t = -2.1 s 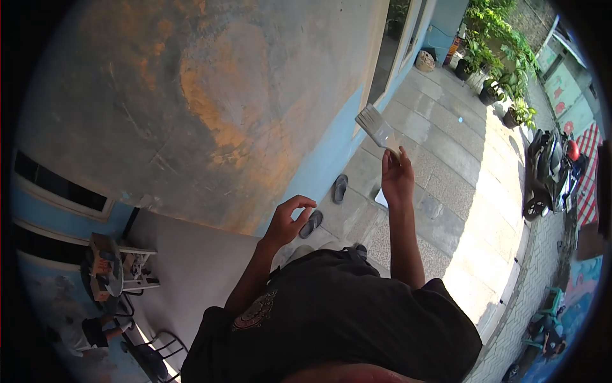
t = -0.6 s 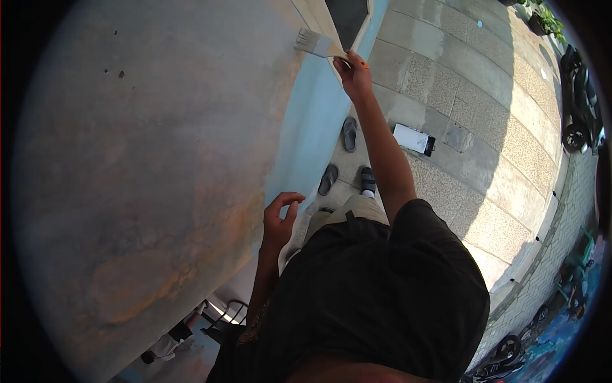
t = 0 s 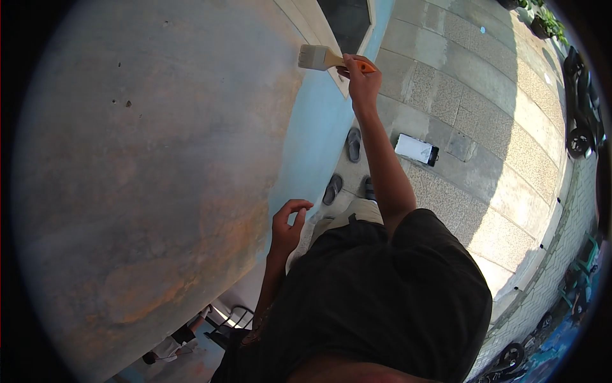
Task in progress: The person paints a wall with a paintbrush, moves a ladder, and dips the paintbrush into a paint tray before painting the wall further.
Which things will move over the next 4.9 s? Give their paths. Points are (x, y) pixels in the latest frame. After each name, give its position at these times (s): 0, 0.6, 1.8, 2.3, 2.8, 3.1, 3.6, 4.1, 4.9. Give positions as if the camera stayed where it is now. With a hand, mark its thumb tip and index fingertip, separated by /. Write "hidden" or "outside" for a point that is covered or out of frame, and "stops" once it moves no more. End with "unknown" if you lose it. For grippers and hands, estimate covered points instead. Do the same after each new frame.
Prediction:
paintbrush with orange-tipped handle: (332, 59) (348, 103) (334, 70) (345, 88) (326, 40) (341, 74) (332, 37) (343, 110) (337, 98)
left hand: (303, 210)/(307, 205) (312, 208)/(317, 204) (317, 214)/(322, 209) (318, 215)/(324, 211) (320, 214)/(325, 210) (319, 214)/(325, 210) (320, 215)/(326, 211) (315, 217)/(320, 212) (321, 218)/(326, 213)
right hand: (347, 57)/(345, 59) (352, 96)/(350, 98) (342, 65)/(340, 67) (353, 85)/(351, 87) (340, 48)/(339, 43) (346, 76)/(344, 74) (345, 46)/(343, 43) (351, 107)/(349, 108) (345, 97)/(343, 98)

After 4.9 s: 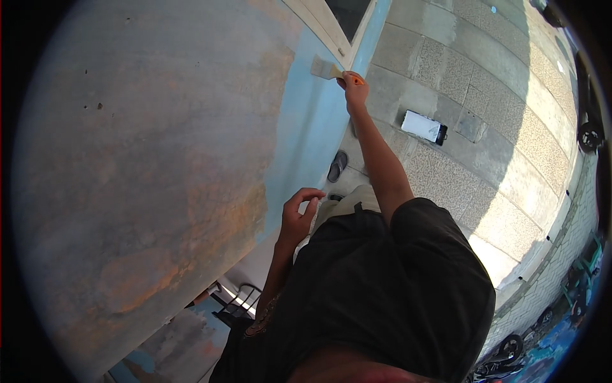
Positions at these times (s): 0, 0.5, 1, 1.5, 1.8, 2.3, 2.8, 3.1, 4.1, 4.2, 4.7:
paintbrush with orange-tipped handle: (335, 72) (324, 19) (347, 67) (326, 28) (340, 72) (315, 50) (322, 70) (312, 20) (295, 5) (315, 29) (321, 29)
right hand: (344, 70)/(342, 71) (342, 18)/(340, 17) (352, 63)/(350, 65) (350, 31)/(345, 30) (351, 67)/(349, 67) (337, 52)/(333, 51) (332, 69)/(331, 70) (344, 27)/(338, 24) (329, 9)/(323, 7) (336, 29)/(332, 29) (333, 28)/(333, 29)

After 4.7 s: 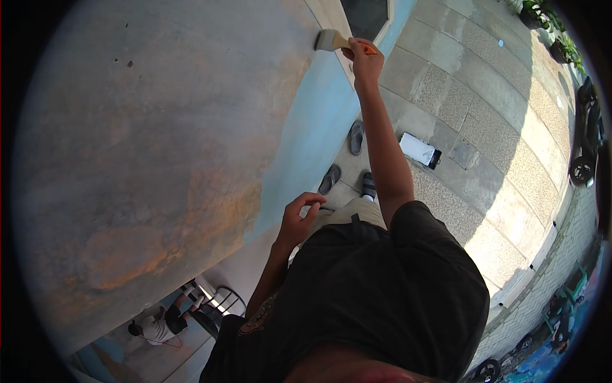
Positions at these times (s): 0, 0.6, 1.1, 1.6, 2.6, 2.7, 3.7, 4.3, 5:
paintbrush with orange-tipped handle: (340, 42) (344, 115) (324, 45) (344, 75) (344, 99) (342, 96) (305, 94) (305, 106) (335, 95)
right hand: (352, 42)/(351, 43) (348, 110)/(347, 112) (348, 50)/(343, 49) (360, 90)/(356, 84) (354, 114)/(350, 109) (351, 111)/(348, 106) (294, 113)/(303, 102) (294, 126)/(303, 113) (339, 110)/(335, 99)

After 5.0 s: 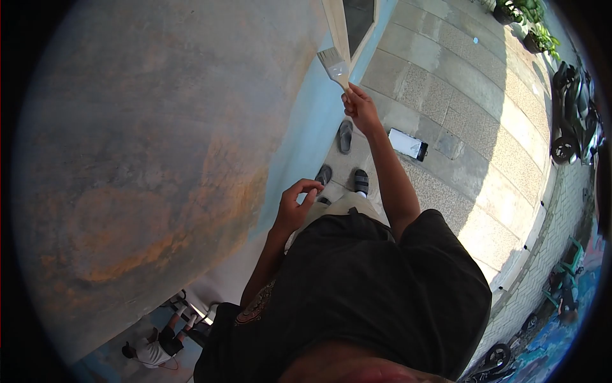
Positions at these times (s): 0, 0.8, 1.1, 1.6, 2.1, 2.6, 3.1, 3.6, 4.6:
paintbrush with orange-tipped handle: (341, 79) (327, 70) (322, 34) (336, 83) (338, 86) (307, 149) (308, 236) (327, 246) (459, 174)
left hand: (315, 190)/(319, 185) (331, 179)/(335, 175) (336, 175)/(341, 171) (337, 168)/(342, 165) (313, 183)/(317, 177) (282, 254)/(282, 247) (311, 314)/(309, 309) (335, 326)/(332, 321) (424, 272)/(423, 265)
right hand: (346, 91)/(341, 83) (335, 73)/(332, 73) (336, 44)/(329, 40) (338, 85)/(338, 85) (352, 91)/(348, 90) (324, 163)/(320, 153) (328, 245)/(322, 234) (347, 250)/(340, 241) (473, 177)/(470, 171)

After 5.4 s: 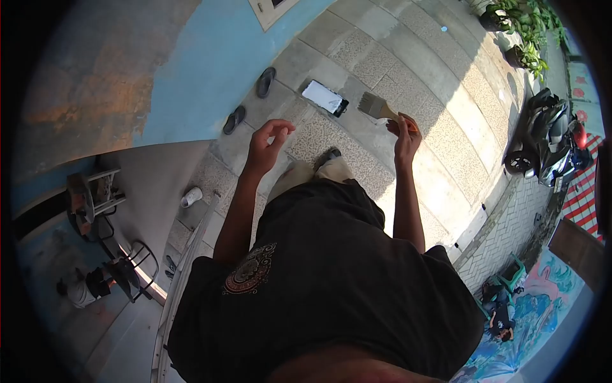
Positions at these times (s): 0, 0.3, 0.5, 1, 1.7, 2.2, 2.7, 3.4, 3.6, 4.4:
paintbrush with orange-tipped handle: (386, 112) (388, 104) (377, 104) (345, 104) (340, 104) stops
left hand: (286, 129)/(290, 126) (303, 107)/(308, 107) (315, 104)/(319, 104) (325, 114)/(327, 114) (322, 125)/(323, 124) stops
right hand: (403, 116)/(398, 114) (403, 107)/(396, 106) (389, 107)/(384, 107) (349, 105)/(348, 106) (345, 107)/(344, 108) (347, 110)/(345, 110) (339, 107)/(340, 107) (336, 107)/(337, 108) (334, 105)/(335, 107) (341, 106)/(341, 108)

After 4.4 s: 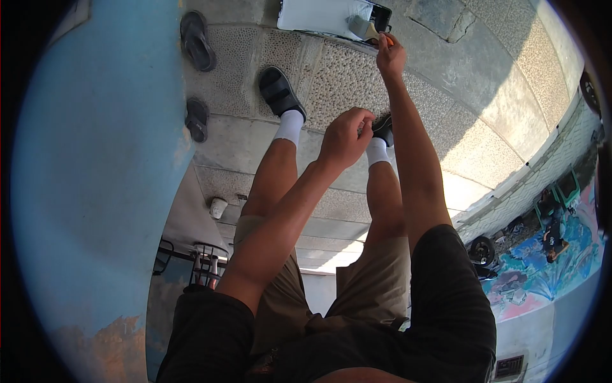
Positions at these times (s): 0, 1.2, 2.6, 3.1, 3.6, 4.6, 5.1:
paintbrush with orange-tipped handle: (370, 32) (459, 72) hidden outside outside hidden hidden
left hand: (367, 125)/(370, 117) (365, 159)/(367, 152) outside outside outside outside outside
right hand: (382, 33)/(380, 33) (487, 104)/(469, 88) unknown

